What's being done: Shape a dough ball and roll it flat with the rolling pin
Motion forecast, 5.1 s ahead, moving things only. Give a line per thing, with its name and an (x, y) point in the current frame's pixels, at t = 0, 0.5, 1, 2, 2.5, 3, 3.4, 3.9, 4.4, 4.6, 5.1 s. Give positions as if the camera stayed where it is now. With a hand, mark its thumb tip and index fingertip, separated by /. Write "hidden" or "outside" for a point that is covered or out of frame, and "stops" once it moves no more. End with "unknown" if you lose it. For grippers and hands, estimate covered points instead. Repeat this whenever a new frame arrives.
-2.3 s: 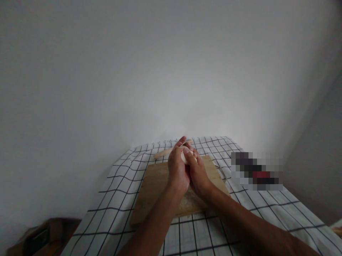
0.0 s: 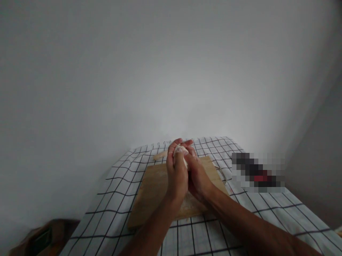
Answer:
white dough ball: (183, 155) (181, 162) (179, 154) (173, 160) (179, 157) (184, 156) (188, 154) (186, 155) (184, 157) (185, 157) (186, 155)
left hand: (186, 150)/(180, 141) (182, 145)/(183, 149) (173, 142)/(179, 147) (174, 148)/(175, 156) (183, 154)/(177, 141) (178, 146)/(180, 141) (185, 147)/(186, 145) (194, 153)/(193, 146) (185, 146)/(190, 145) (189, 148)/(190, 146) (192, 151)/(192, 144)

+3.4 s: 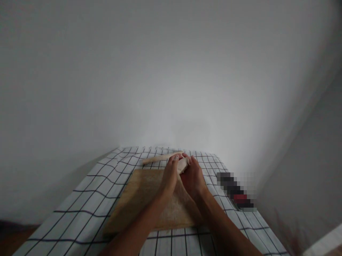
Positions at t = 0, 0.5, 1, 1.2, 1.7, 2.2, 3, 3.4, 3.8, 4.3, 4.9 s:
white dough ball: (182, 165) (180, 166) (179, 167) (179, 168) (181, 166) (179, 171) (185, 182) (182, 190) (182, 185) (183, 180) (184, 178)
left hand: (181, 158)/(182, 156) (188, 165)/(187, 159) (182, 157)/(185, 157) (185, 160)/(186, 158) (188, 163)/(188, 156) (181, 156)/(182, 164) (187, 171)/(187, 156) (189, 161)/(197, 166) (186, 162)/(193, 171) (182, 158)/(188, 161) (185, 162)/(183, 156)
right hand: (194, 155)/(184, 156) (191, 157)/(185, 151) (190, 157)/(179, 157) (191, 156)/(180, 157) (193, 155)/(185, 155) (190, 157)/(181, 160) (198, 158)/(184, 155) (193, 159)/(172, 168) (191, 162)/(170, 174) (191, 156)/(184, 150) (195, 160)/(183, 154)

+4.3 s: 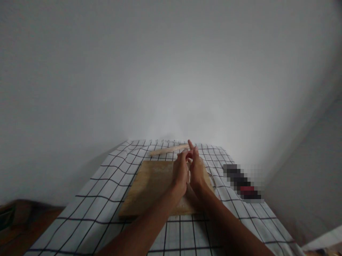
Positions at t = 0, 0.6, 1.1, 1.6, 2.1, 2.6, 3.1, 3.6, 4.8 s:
white dough ball: (189, 171) (190, 169) (186, 181) (193, 182) (199, 182) (194, 189) (207, 198) (181, 149) (187, 150)
left hand: (188, 150)/(194, 153) (190, 154)/(189, 148) (196, 154)/(200, 164) (188, 152)/(196, 158) (198, 159)/(200, 157) (194, 158)/(196, 161) (210, 213)/(212, 190) (183, 151)/(175, 143) (191, 157)/(187, 143)
right hand: (197, 148)/(190, 142) (201, 151)/(188, 146) (187, 157)/(173, 164) (190, 152)/(173, 154) (209, 148)/(198, 146) (201, 148)/(192, 148) (212, 146)/(204, 147) (188, 152)/(186, 149) (191, 152)/(186, 149)

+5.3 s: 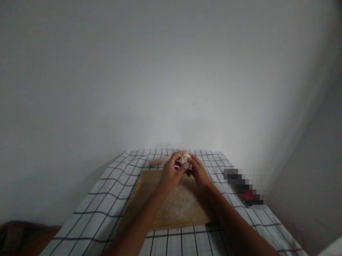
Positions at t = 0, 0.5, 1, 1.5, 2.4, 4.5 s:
white dough ball: (185, 159) (185, 157) (185, 159) (190, 164) (181, 163) (181, 173)
right hand: (189, 159)/(184, 157) (189, 159)/(185, 157) (190, 159)/(185, 156) (195, 154)/(183, 157) (194, 154)/(185, 160) (183, 165)/(181, 155)

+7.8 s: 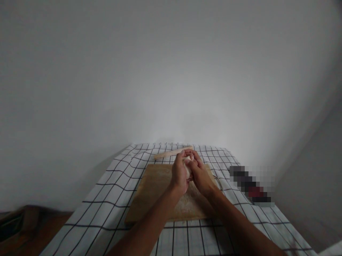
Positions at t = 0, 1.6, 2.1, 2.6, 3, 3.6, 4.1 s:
white dough ball: (188, 167) (189, 167) (185, 163) (180, 160) (184, 160) (185, 165) (187, 165)
left hand: (187, 152)/(191, 155) (188, 149)/(191, 158) (186, 147)/(189, 154) (178, 145)/(182, 154) (185, 146)/(186, 156) (186, 149)/(189, 158) (187, 150)/(191, 159)
right hand: (186, 160)/(186, 153) (187, 164)/(185, 151) (190, 156)/(184, 150) (186, 162)/(183, 152) (183, 167)/(182, 150) stops

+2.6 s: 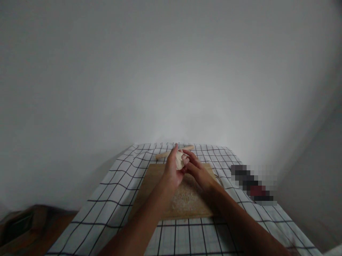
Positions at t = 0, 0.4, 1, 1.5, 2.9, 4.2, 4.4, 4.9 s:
white dough ball: (181, 160) (184, 160) (186, 164) stops
left hand: (178, 144)/(183, 154) (184, 146)/(186, 155) (186, 149)/(189, 158) (187, 149)/(191, 158) unknown
right hand: (187, 161)/(183, 152) (184, 166)/(183, 150) (186, 166)/(185, 148) (184, 167)/(185, 154) (185, 162)/(187, 158) (185, 168)/(188, 158) stops

